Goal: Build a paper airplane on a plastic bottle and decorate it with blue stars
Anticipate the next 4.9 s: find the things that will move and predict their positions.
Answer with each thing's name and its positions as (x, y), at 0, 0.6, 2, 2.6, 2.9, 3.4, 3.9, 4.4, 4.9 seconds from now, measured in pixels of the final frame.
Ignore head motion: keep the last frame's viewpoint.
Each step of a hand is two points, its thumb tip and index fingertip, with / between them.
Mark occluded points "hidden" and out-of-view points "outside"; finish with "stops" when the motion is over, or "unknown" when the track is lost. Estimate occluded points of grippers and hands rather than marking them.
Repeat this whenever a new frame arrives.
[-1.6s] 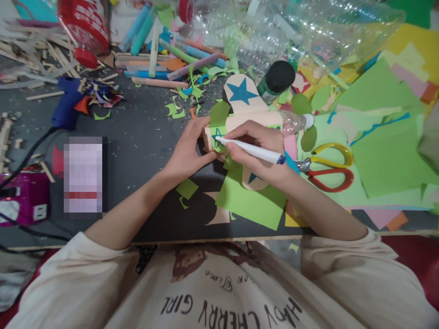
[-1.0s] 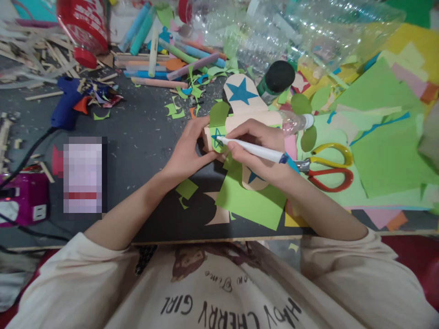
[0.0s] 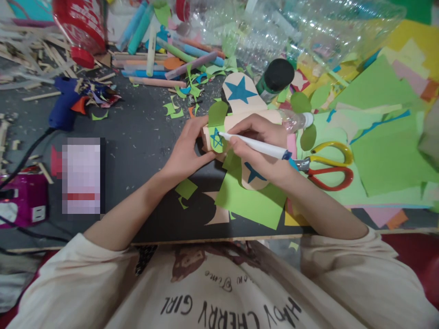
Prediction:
white marker with blue tip: (256, 144) (256, 146) (254, 150) (257, 148) (258, 147) (259, 148) (256, 150) (252, 155) (251, 157)
right hand: (227, 140)/(230, 144) (227, 142)/(229, 143) (224, 148)/(229, 152) (229, 144)/(233, 149) (230, 143)/(233, 150) (229, 144)/(233, 151) (228, 146)/(232, 153) (226, 150)/(227, 155) (226, 151)/(227, 159)

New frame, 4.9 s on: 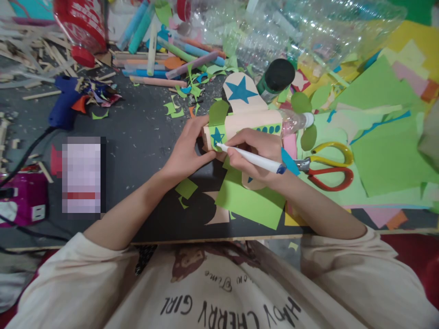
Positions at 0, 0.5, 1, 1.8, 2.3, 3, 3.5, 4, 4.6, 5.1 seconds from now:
white marker with blue tip: (252, 157) (251, 158) (253, 156) (254, 157) (254, 156) (258, 150) (259, 151) (258, 152) (257, 151) (251, 157)
right hand: (227, 151)/(227, 158) (226, 150)/(227, 158) (228, 149)/(229, 157) (228, 150)/(230, 158) (228, 149)/(230, 157) (231, 143)/(234, 150) (232, 143)/(236, 151) (233, 144)/(236, 152) (231, 145)/(234, 151) (226, 151)/(226, 157)

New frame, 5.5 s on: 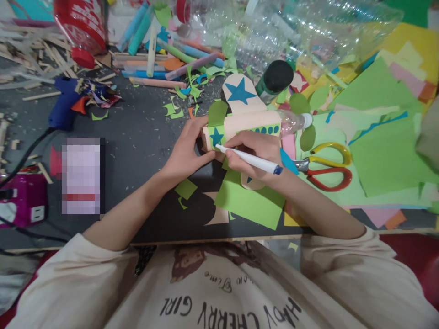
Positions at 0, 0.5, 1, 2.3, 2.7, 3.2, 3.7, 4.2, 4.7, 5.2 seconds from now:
plastic bottle airplane with blue-starred paper wings: (248, 128) (249, 128) (249, 128) (248, 128) (249, 128) (249, 129) (250, 133) (244, 127) (232, 117) (218, 97)
white marker with blue tip: (249, 158) (256, 156) (254, 156) (257, 154) (256, 156) (273, 146) (333, 127) (297, 131) (281, 132) (273, 143)
left hand: (220, 153)/(213, 120) (220, 154)/(214, 119) (219, 154)/(213, 119) (220, 154)/(213, 119) (221, 155)/(213, 119) (221, 154)/(214, 119) (217, 153)/(212, 118) (201, 139)/(190, 100) (183, 122)/(175, 96) (189, 134)/(191, 109)
right hand: (226, 152)/(225, 156) (229, 149)/(229, 156) (229, 149)/(233, 157) (233, 144)/(235, 155) (232, 149)/(238, 159) (246, 135)/(243, 138) (313, 106)/(292, 95) (271, 138)/(275, 112) (256, 143)/(261, 119) (249, 148)/(259, 120)

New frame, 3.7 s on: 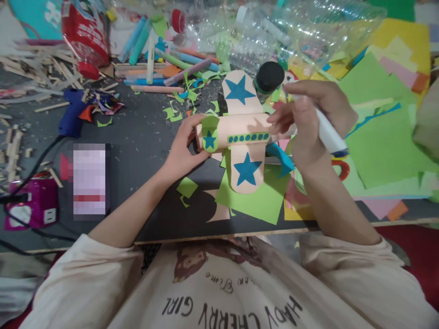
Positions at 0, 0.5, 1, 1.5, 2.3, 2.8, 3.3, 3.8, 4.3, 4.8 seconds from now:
plastic bottle airplane with blue-starred paper wings: (246, 132) (239, 126) (228, 118) (213, 100) (218, 119) (211, 131) (193, 136) stops
white marker with blue tip: (318, 121) (290, 127) (276, 129) (268, 140) (318, 130) (279, 138) (262, 134) (260, 119) (281, 145) (264, 158)
left hand: (215, 152)/(209, 119) (199, 139)/(187, 103) (182, 125)/(173, 101) (187, 135)/(189, 112) (187, 149)/(195, 118) (160, 114)/(166, 97) (211, 163)/(232, 140) (215, 161)/(229, 143) (214, 161)/(233, 144) (219, 161)/(230, 147)
right hand: (298, 102)/(279, 93) (266, 136)/(268, 111) (253, 141)/(256, 118) (245, 146)/(253, 119) (306, 127)/(314, 97) (255, 142)/(260, 117) (237, 138)/(240, 122) (231, 123)/(241, 109) (255, 137)/(249, 130) (244, 148)/(239, 146)

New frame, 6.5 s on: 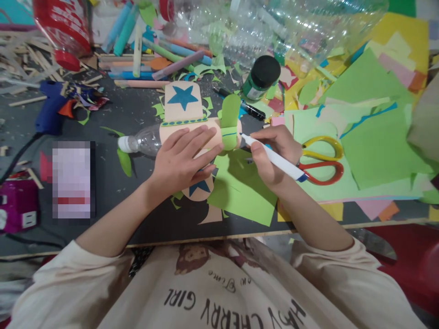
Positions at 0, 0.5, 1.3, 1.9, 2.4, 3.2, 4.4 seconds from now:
white marker with blue tip: (273, 157) (266, 158) (253, 167) (267, 153) (260, 151) (264, 156) (273, 164)
right hand: (251, 143)/(247, 145) (244, 145)/(240, 146) (233, 153)/(229, 159) (244, 145)/(241, 141) (238, 144)/(234, 140) (239, 148)/(235, 145) (249, 148)/(244, 155)

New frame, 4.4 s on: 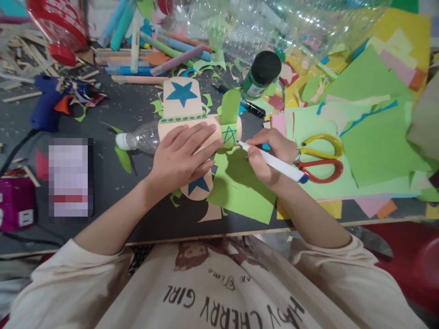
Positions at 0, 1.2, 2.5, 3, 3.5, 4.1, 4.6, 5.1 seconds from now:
white marker with blue tip: (272, 162) (265, 163) (261, 152) (261, 151) (263, 152) (260, 157) (262, 156) (262, 153)
right hand: (249, 145)/(244, 153) (244, 148)/(239, 155) (239, 143)/(234, 140) (241, 143)/(236, 141) (242, 143)/(238, 141) (238, 147)/(232, 148) (239, 145)/(233, 145) (240, 144)/(235, 143)

